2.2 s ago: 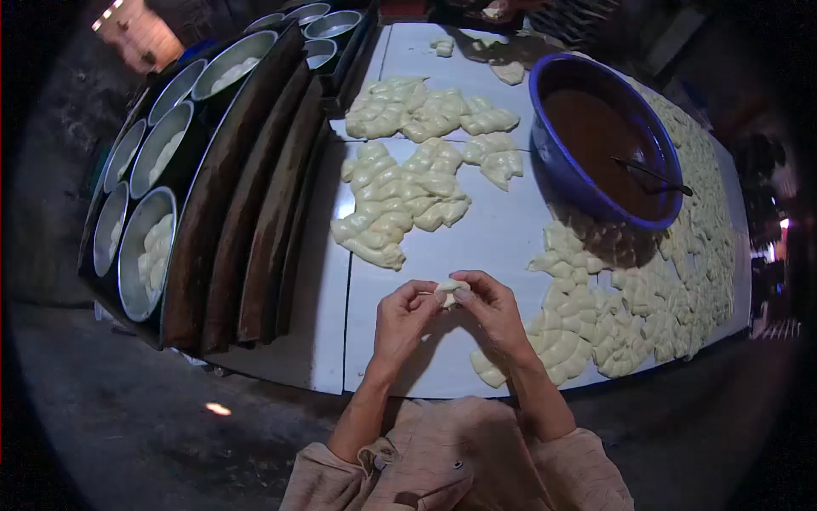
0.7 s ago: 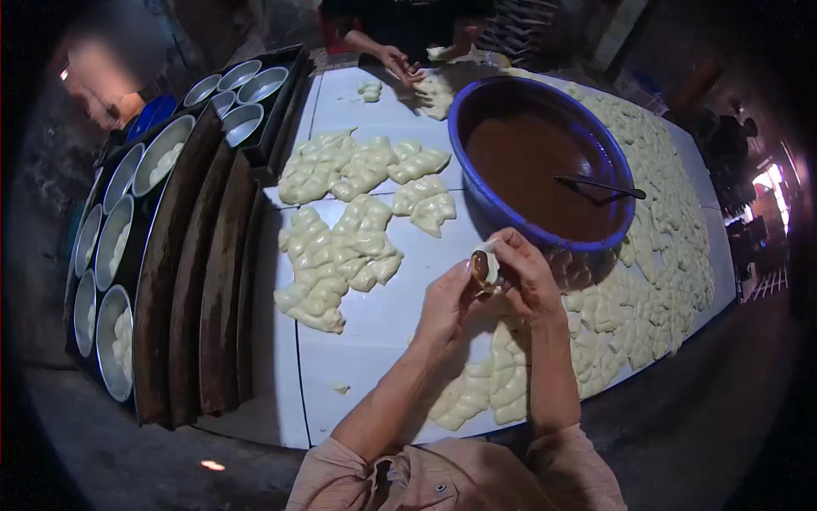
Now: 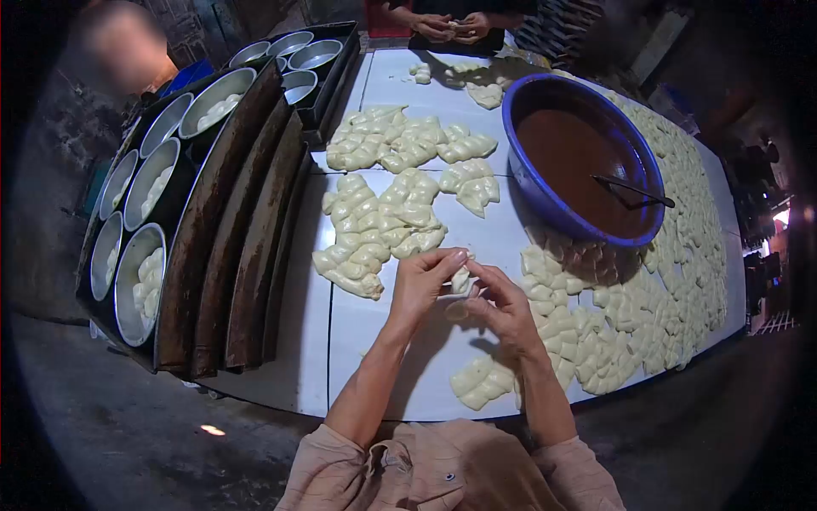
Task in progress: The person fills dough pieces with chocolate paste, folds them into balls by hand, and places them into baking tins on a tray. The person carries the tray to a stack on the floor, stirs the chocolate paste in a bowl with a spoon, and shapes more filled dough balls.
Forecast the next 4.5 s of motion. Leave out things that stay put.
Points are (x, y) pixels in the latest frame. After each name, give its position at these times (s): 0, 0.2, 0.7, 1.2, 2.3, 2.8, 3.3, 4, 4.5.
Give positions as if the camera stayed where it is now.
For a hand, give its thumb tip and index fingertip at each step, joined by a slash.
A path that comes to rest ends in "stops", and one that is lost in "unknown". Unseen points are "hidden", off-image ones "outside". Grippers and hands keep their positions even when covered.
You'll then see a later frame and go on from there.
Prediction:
filled dough ball: (461, 276) (474, 270) (455, 290) stops
filled dough ball: hidden hidden hidden hidden (521, 337) (523, 350) (545, 324) (546, 301) (574, 202)
left hand: (462, 258)/(462, 253) (468, 273)/(471, 263) (443, 272)/(454, 280) (443, 303)/(439, 282) (492, 384)/(485, 352) (513, 365)/(501, 360) (515, 367)/(511, 326) (564, 321)/(547, 259) (529, 279)/(524, 263)
right hand: (469, 299)/(464, 277) (480, 282)/(482, 267) (458, 300)/(459, 277) (486, 337)/(483, 320) (513, 352)/(516, 338) (518, 361)/(520, 346) (554, 338)/(545, 313) (552, 296)/(549, 286) (572, 192)/(571, 193)

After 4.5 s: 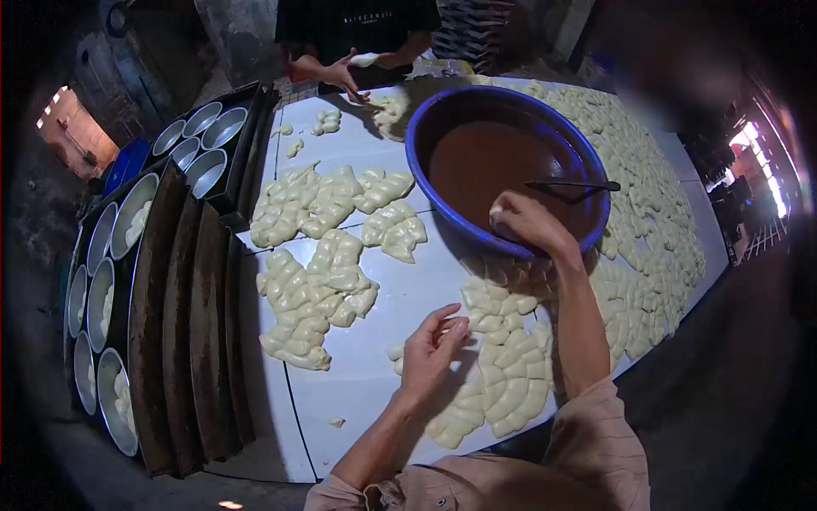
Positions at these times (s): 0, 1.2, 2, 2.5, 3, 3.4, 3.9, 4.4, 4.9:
filled dough ball: (502, 224) (423, 340) (419, 349) stops
filled dough ball: hidden hidden hidden hidden (442, 418) (463, 407) (477, 408) (463, 374) (493, 354)
left hand: (463, 326)/(458, 306) (405, 321)/(411, 316) (401, 345)/(413, 340) (381, 355)/(379, 339) (423, 438)/(415, 410) (454, 424)/(449, 418) (458, 423)/(453, 423) (453, 393)/(447, 374) (520, 374)/(483, 294)
right hand: (496, 215)/(497, 215) (417, 340)/(414, 326) (411, 358)/(417, 345) (434, 350)/(435, 345) (435, 426)/(437, 413) (460, 418)/(465, 400) (463, 428)/(465, 417) (461, 384)/(457, 367) (506, 344)/(503, 333)

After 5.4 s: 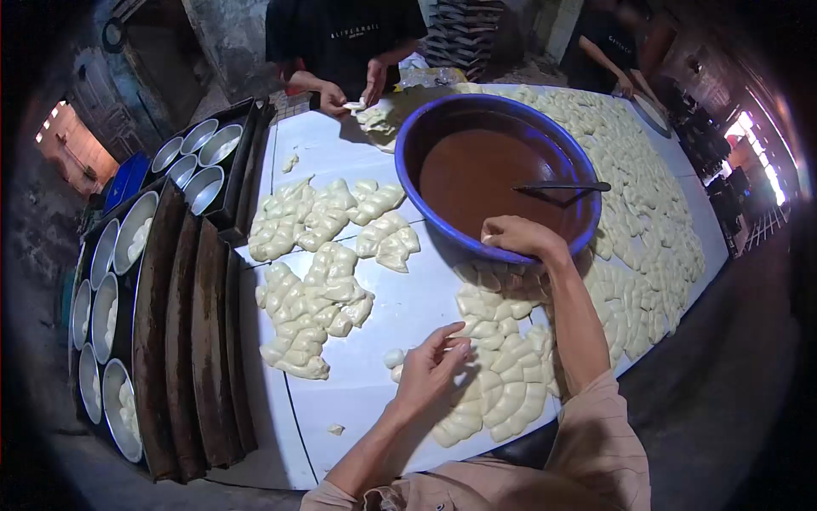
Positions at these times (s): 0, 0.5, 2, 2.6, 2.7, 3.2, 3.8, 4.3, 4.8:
filled dough ball: (490, 238) (456, 309) (395, 412) (388, 374) stops
filled dough ball: hidden hidden hidden hidden hidden (457, 447) (473, 435) (500, 453) (464, 395)
left hand: (464, 347)/(461, 327) (437, 320)/(458, 314) (384, 403)/(394, 404) (381, 368)/(363, 340) (382, 368)/(364, 341) (434, 437)/(454, 419) (451, 442)/(457, 420) (454, 454)/(468, 431) (457, 407)/(450, 379)
right hand: (489, 237)/(491, 235) (467, 291)/(462, 286) (393, 418)/(397, 406) (476, 377)/(476, 374) (483, 396)/(484, 390) (461, 457)/(461, 451) (471, 440)/(477, 428) (498, 460)/(492, 449) (468, 396)/(468, 382)

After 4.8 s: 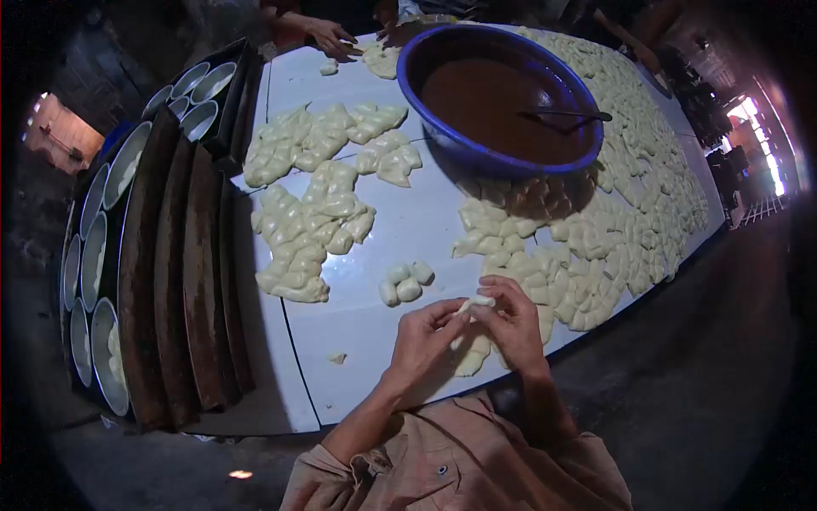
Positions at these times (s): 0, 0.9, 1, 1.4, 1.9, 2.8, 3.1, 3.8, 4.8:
filled dough ball: (475, 307) (498, 142) (492, 154) (489, 179) (421, 251) (407, 314) (410, 333) (407, 305) (407, 305)
filled dough ball: hidden hidden hidden hidden hidden hidden hidden (473, 361) (509, 357)
left hand: (469, 319)/(459, 291) (470, 237)/(464, 219) (466, 241)/(462, 226) (471, 202)/(483, 193) (411, 253)/(410, 242) (408, 313)/(410, 299) (398, 323)/(403, 319) (405, 325)/(398, 315) (493, 362)/(494, 349)
right hand: (479, 309)/(478, 295) (497, 141)/(499, 139) (490, 154)/(488, 147) (487, 135)/(484, 141) (422, 270)/(422, 237) (410, 312)/(418, 303) (415, 338)/(417, 322) (464, 364)/(485, 349) (500, 359)/(503, 351)

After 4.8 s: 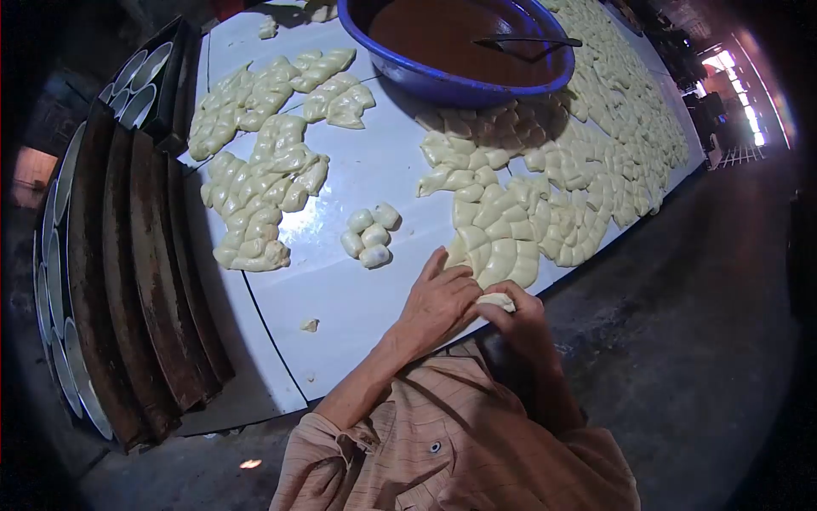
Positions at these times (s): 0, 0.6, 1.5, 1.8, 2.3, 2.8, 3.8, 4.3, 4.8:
filled dough ball: (360, 221) (360, 221) (360, 221) (360, 221) (360, 221) (360, 221) (360, 221) (360, 221) (334, 254)
filled dough ball: (375, 236) (375, 236) (375, 236) (375, 236) (375, 236) (375, 236) (375, 236) (375, 236) (349, 261)
filled dough ball: (387, 216) (387, 216) (387, 216) (387, 216) (387, 216) (387, 216) (387, 216) (387, 216) (352, 238)
filled dough ball: (352, 243) (352, 243) (352, 243) (352, 243) (352, 243) (352, 243) (352, 243) (352, 243) (331, 271)
filled dough ball: (375, 257) (375, 257) (375, 257) (375, 257) (375, 257) hidden hidden (372, 256) (354, 278)
filled dough ball: (495, 301) (493, 273) (475, 64) (455, 78) (434, 135) (380, 182) (418, 251) (393, 241) (373, 271)
left hand: (478, 309)/(477, 294) (491, 327)/(468, 253) (486, 184)/(441, 146) (432, 199)/(424, 184) (410, 145)/(435, 136) (380, 185)/(372, 172) (395, 264)/(375, 248) (380, 264)/(322, 221) (354, 294)/(318, 238)
right hand: (485, 304)/(488, 295) (503, 282)/(489, 262) (484, 48)/(480, 51) (455, 75)/(458, 75) (437, 99)/(432, 102) (393, 190)/(389, 177) (428, 258)/(421, 239) (397, 223)/(405, 199) (359, 254)/(342, 236)

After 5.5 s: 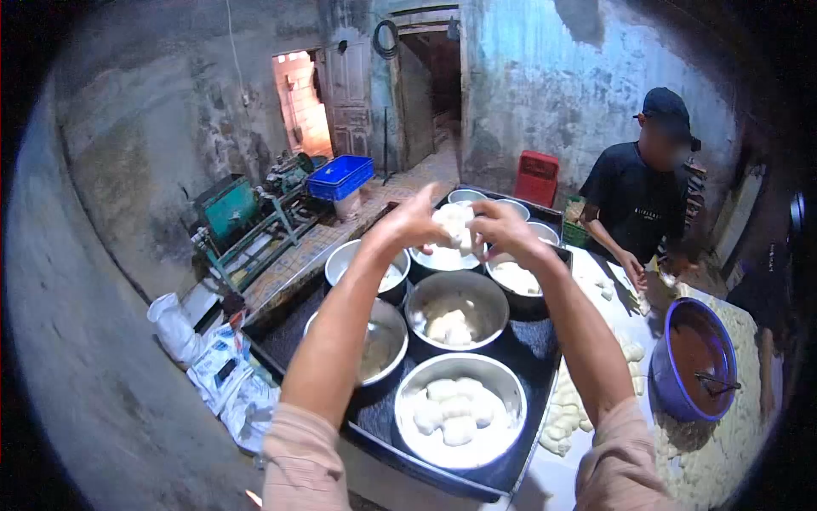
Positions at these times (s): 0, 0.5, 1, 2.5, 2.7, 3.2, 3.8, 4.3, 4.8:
black baking tray with round tins: (428, 339) (428, 339) (428, 339) (310, 274) (283, 253) (243, 261) (299, 242) (368, 211) (408, 188)
filled dough ball: (452, 215) (452, 249) (436, 252) (316, 206) (279, 193) (228, 219) (286, 206) (368, 183) (418, 167)
filled dough ball: (453, 226) (453, 257) (438, 258) (319, 214) (281, 200) (230, 223) (287, 210) (368, 186) (418, 170)
filled dough ball: (465, 217) (457, 237) (449, 255) (328, 207) (287, 193) (234, 217) (291, 205) (372, 184) (421, 168)
filled dough ball: (440, 222) (432, 240) (424, 257) (308, 213) (273, 200) (225, 225) (282, 212) (364, 186) (415, 168)
filled dough ball: (447, 239) (438, 252) (430, 265) (315, 221) (279, 207) (228, 230) (285, 216) (366, 190) (415, 172)
filled dough ball: (463, 239) (455, 252) (448, 265) (328, 220) (288, 204) (234, 225) (291, 213) (372, 190) (419, 173)
left hand: (455, 246)/(435, 193) (438, 261)/(441, 226) (288, 285)/(286, 269) (217, 275)/(240, 268) (200, 263)/(216, 258) (180, 279)/(187, 282) (241, 255)/(243, 262) (322, 202)/(319, 210) (379, 167)/(380, 171)
right hand: (468, 229)/(467, 220) (468, 256)/(463, 240) (566, 344)/(575, 328) (408, 322)/(432, 314) (340, 259)/(346, 264) (293, 242)/(299, 245) (346, 228)/(348, 230) (408, 217)/(408, 219) (427, 202)/(427, 204)

